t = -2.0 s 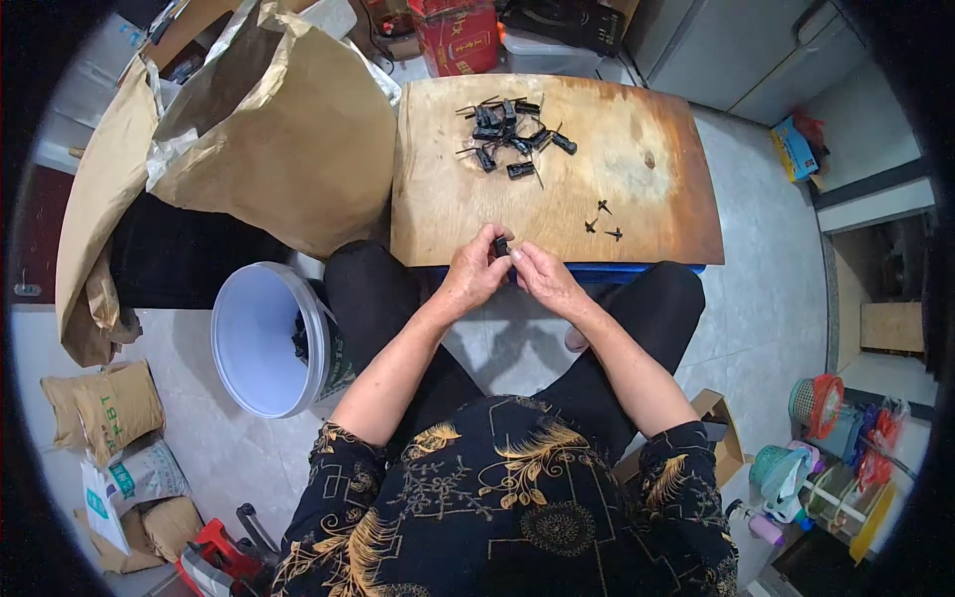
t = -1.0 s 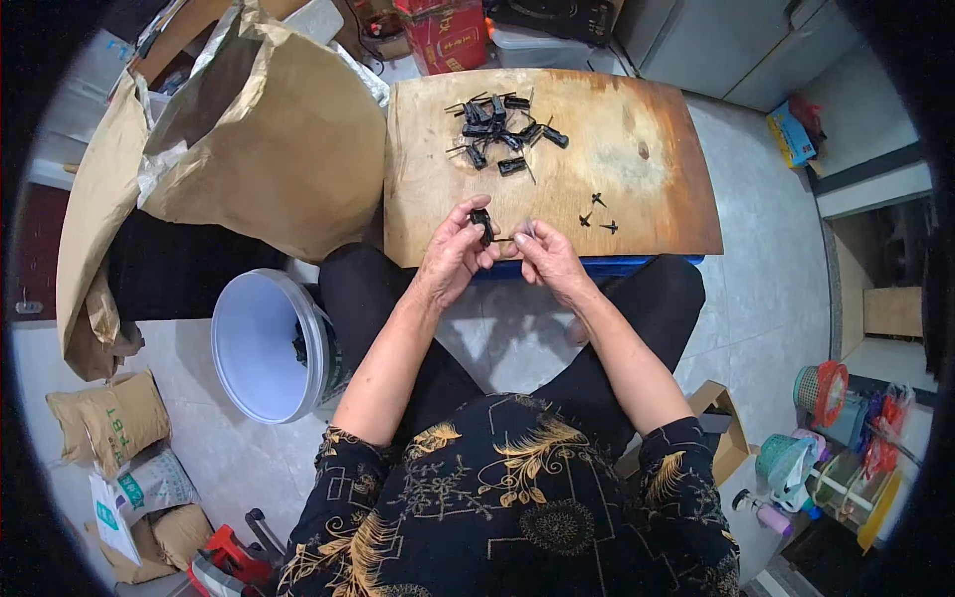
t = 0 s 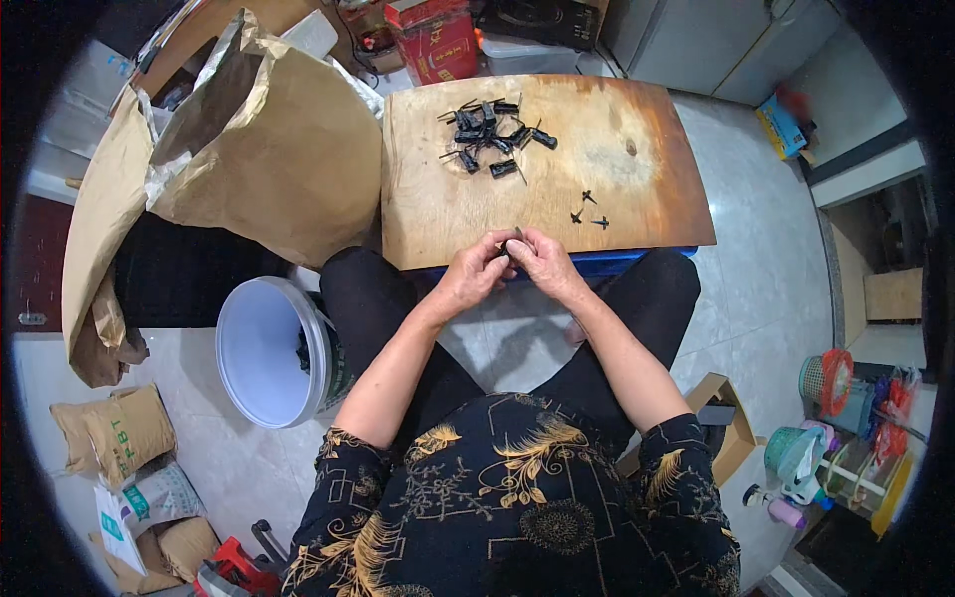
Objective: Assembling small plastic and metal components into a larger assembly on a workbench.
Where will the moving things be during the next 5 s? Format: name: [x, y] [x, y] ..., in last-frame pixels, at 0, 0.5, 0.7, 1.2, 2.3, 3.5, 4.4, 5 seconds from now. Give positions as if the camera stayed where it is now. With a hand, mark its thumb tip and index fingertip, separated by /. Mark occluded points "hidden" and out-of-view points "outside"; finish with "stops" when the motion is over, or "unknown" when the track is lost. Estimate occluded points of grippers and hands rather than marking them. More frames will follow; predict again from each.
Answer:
black plastic cylinder part with thin strips: [507, 248] [504, 231] [504, 229] [493, 226] hidden hidden hidden hidden
black plastic cylinder part with thin strips: [503, 169] [503, 169] [503, 169] [503, 169] [512, 263] [510, 271] [503, 251] [497, 250]
left hand: [508, 260]/[517, 235] [503, 244]/[508, 221] [503, 242]/[507, 220] [491, 236]/[492, 213] [503, 267]/[506, 218] [522, 290]/[522, 258] [517, 265]/[512, 246] [507, 262]/[502, 243]
right hand: [511, 243]/[509, 247] [513, 235]/[502, 243] [511, 235]/[499, 233] [499, 224]/[489, 226] [521, 267]/[529, 277] [526, 268]/[530, 290] [518, 254]/[517, 268] [510, 255]/[512, 262]

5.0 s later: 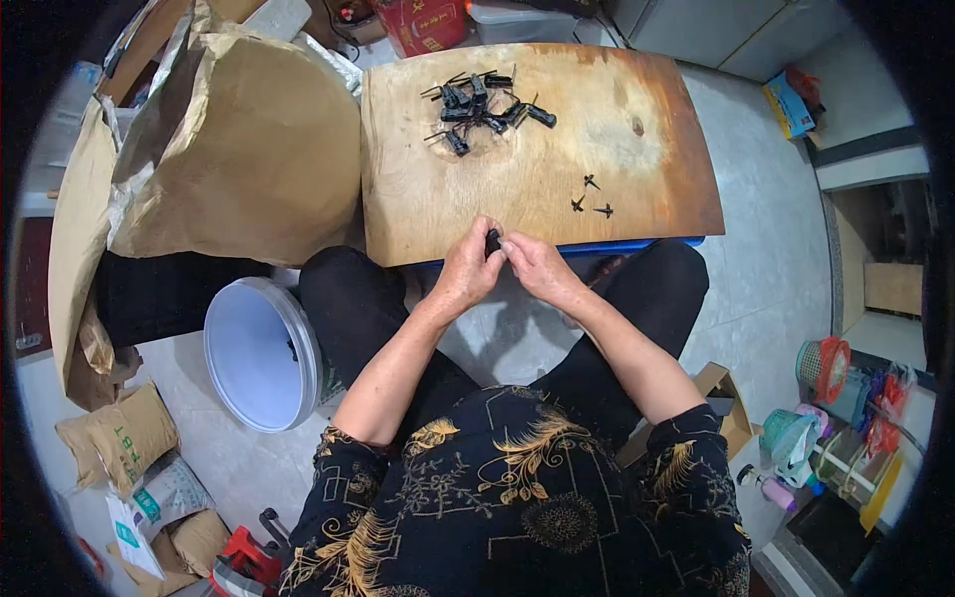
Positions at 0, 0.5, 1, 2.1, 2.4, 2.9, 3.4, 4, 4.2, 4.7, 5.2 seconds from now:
black plastic cylinder part with thin strips: [492, 242] [488, 230] [495, 245] [479, 224] [488, 241] [509, 263] [504, 236] [501, 228] [487, 225] [221, 332] hidden
black plastic cylinder part with thin strips: [542, 116] [542, 116] [542, 116] [542, 116] [542, 116] [542, 116] [542, 116] [542, 116] [542, 116] [541, 116] [511, 172]
left hand: [503, 253]/[497, 232] [506, 240]/[498, 220] [513, 255]/[505, 234] [489, 235]/[491, 207] [489, 242]/[498, 216] [511, 269]/[521, 244] [501, 248]/[503, 223] [501, 242]/[502, 214] [485, 238]/[487, 213] [228, 338]/[215, 319] [397, 234]/[407, 215]
right hand: [506, 246]/[509, 252] [522, 237]/[516, 243] [514, 250]/[513, 264] [510, 242]/[503, 242] [514, 242]/[508, 241] [513, 250]/[505, 247] [514, 241]/[500, 243] [508, 230]/[496, 228] [490, 228]/[480, 228] [544, 128]/[555, 115] [524, 181]/[521, 158]

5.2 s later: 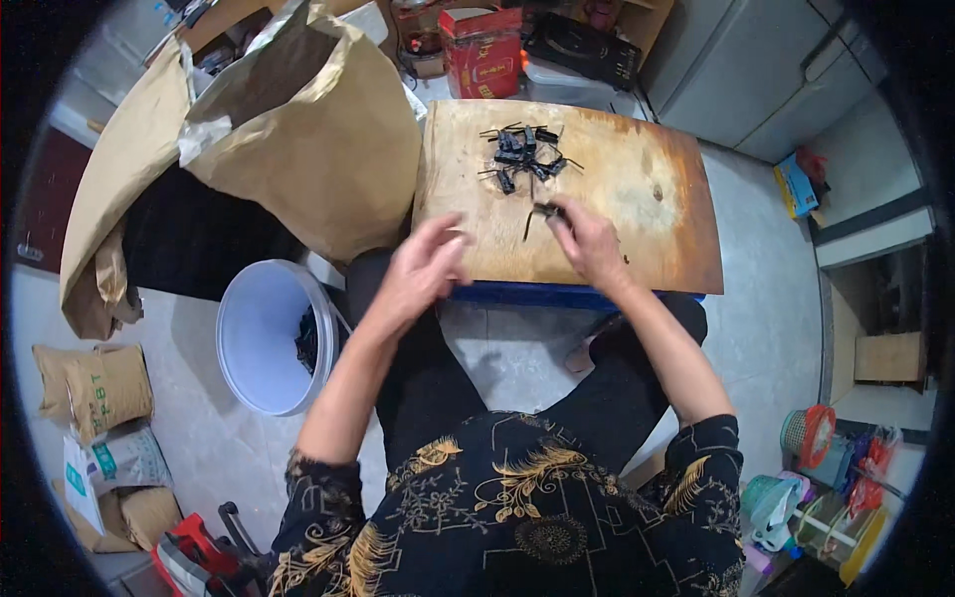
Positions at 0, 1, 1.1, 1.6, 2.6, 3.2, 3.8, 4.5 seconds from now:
black plastic cylinder part with thin strips: [549, 210] [524, 268] [524, 265] [521, 261] [517, 267] [521, 283] [512, 269] [493, 244]
left hand: [451, 242]/[458, 230] [527, 280]/[523, 259] [525, 281]/[525, 260] [520, 275]/[523, 255] [510, 267]/[516, 251] [526, 296]/[528, 270] [522, 285]/[517, 270] [505, 260]/[500, 240]
right hand: [557, 221]/[558, 201] [536, 273]/[524, 263] [531, 271]/[518, 262] [525, 264]/[515, 254] [533, 274]/[529, 272] [526, 282]/[526, 291] [525, 279]/[521, 292] [518, 253]/[508, 264]

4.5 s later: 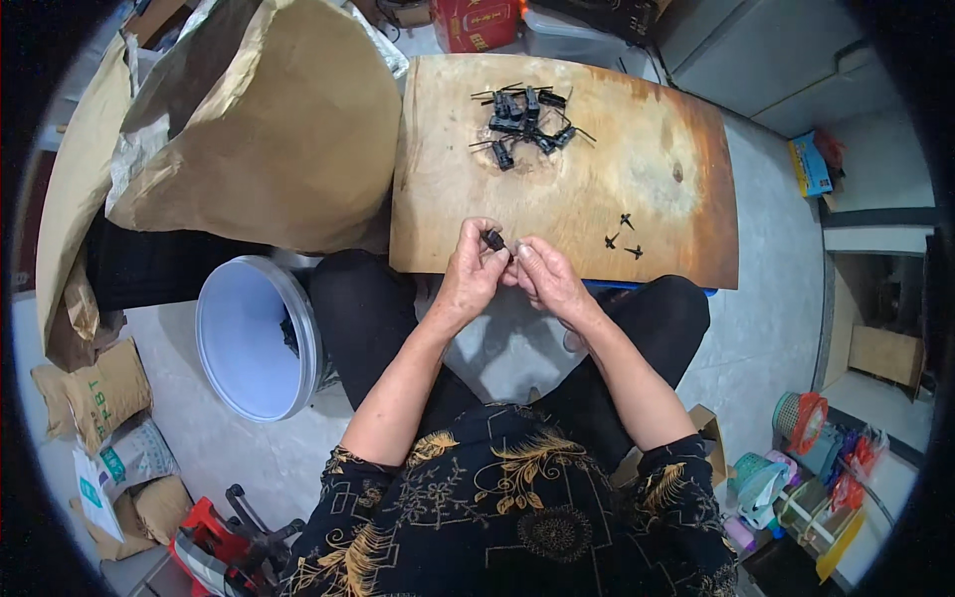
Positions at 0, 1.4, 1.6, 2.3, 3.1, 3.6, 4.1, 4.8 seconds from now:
black plastic cylinder part with thin strips: [492, 239] [478, 269] [489, 272] [498, 321] hidden hidden [486, 296] hidden
black plastic cylinder part with thin strips: [501, 154] [527, 176] [542, 190] [534, 291] [517, 274] [512, 262] [505, 257] [531, 286]
left hand: [506, 253]/[500, 229] [483, 231]/[489, 234] [496, 228]/[504, 234] [533, 300]/[546, 272] [529, 288]/[525, 268] [520, 273]/[514, 252] [506, 262]/[512, 235] [530, 298]/[539, 271]
right hand: [521, 248]/[509, 258] [535, 188]/[541, 165] [549, 208]/[551, 185] [551, 297]/[547, 272] [531, 284]/[528, 288] [525, 268]/[522, 269] [536, 272]/[527, 271] [536, 277]/[528, 273]

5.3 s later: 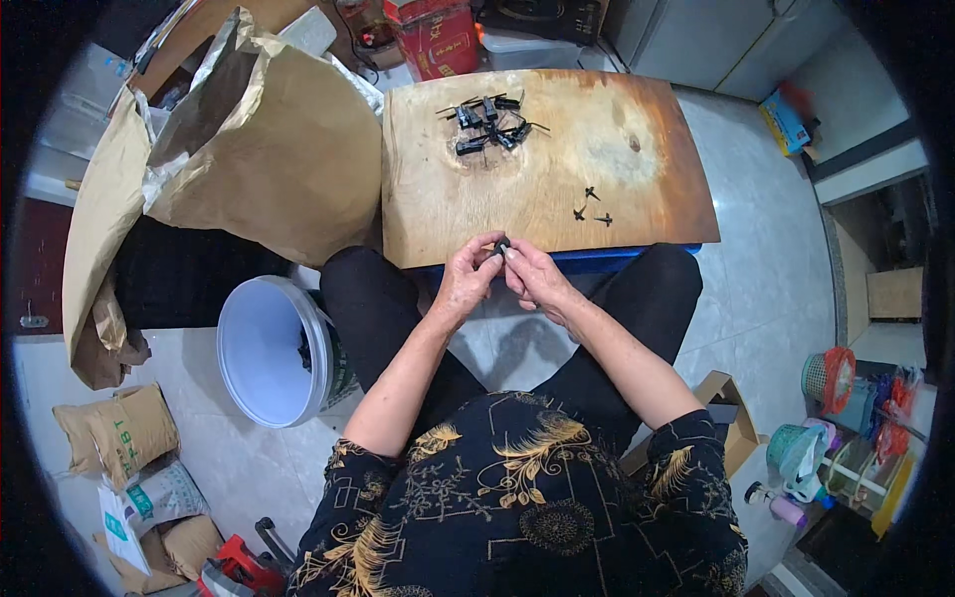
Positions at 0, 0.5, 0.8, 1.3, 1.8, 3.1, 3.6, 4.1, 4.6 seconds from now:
black plastic cylinder part with thin strips: [501, 246] [493, 240] [464, 234] [252, 324] hidden hidden hidden hidden hidden
black plastic cylinder part with thin strips: [521, 131] [521, 131] [521, 131] [533, 136] hidden [491, 268] [491, 263] [479, 247] [499, 272]
left hand: [500, 258]/[503, 238] [496, 249]/[496, 228] [458, 242]/[459, 222] [252, 328]/[242, 314] [501, 266]/[500, 226] [505, 280]/[494, 259] [503, 275]/[488, 256] [494, 259]/[484, 238] [492, 273]/[502, 251]
right hand: [508, 251]/[495, 252] [500, 239]/[490, 238] [483, 228]/[474, 230] [551, 136]/[560, 142] [518, 250]/[528, 262] [506, 271]/[506, 286] [504, 265]/[506, 280] [515, 258]/[510, 264] [512, 264]/[506, 261]

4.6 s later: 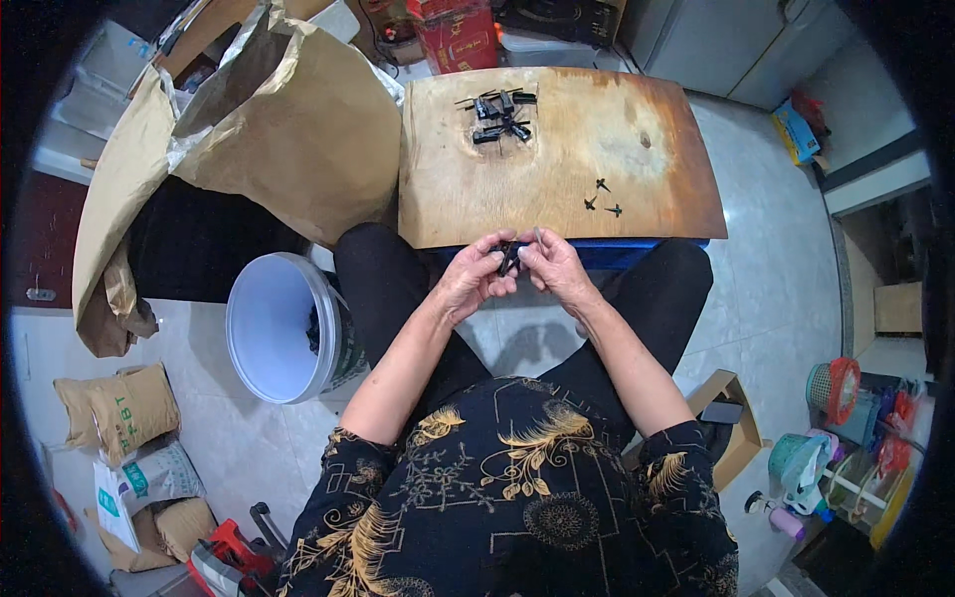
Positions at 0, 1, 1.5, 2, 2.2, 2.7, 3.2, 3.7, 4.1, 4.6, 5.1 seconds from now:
black plastic cylinder part with thin strips: [509, 255] [508, 239] [510, 232] [495, 218] [490, 221] [465, 217] [481, 257] [474, 266] [482, 279] hidden hidden
black plastic cylinder part with thin strips: [506, 121] [506, 121] [506, 121] [506, 121] [506, 121] [506, 121] [517, 123] [503, 225] [496, 237] [503, 249] [501, 250]
left hand: [501, 255]/[513, 236] [506, 256]/[510, 233] [511, 254]/[512, 230] [505, 245]/[505, 222] [500, 245]/[500, 222] [486, 237]/[482, 217] [497, 233]/[499, 243] [491, 226]/[498, 212] [505, 246]/[497, 226] [514, 259]/[505, 238] [512, 257]/[499, 237]
right hand: [521, 247]/[515, 245] [519, 244]/[508, 255] [519, 244]/[510, 250] [511, 237]/[504, 243] [507, 237]/[500, 244] [514, 188]/[515, 176] [532, 130]/[536, 127] [528, 242]/[530, 249] [524, 254]/[524, 255] [515, 252]/[516, 261] [512, 249]/[515, 258]

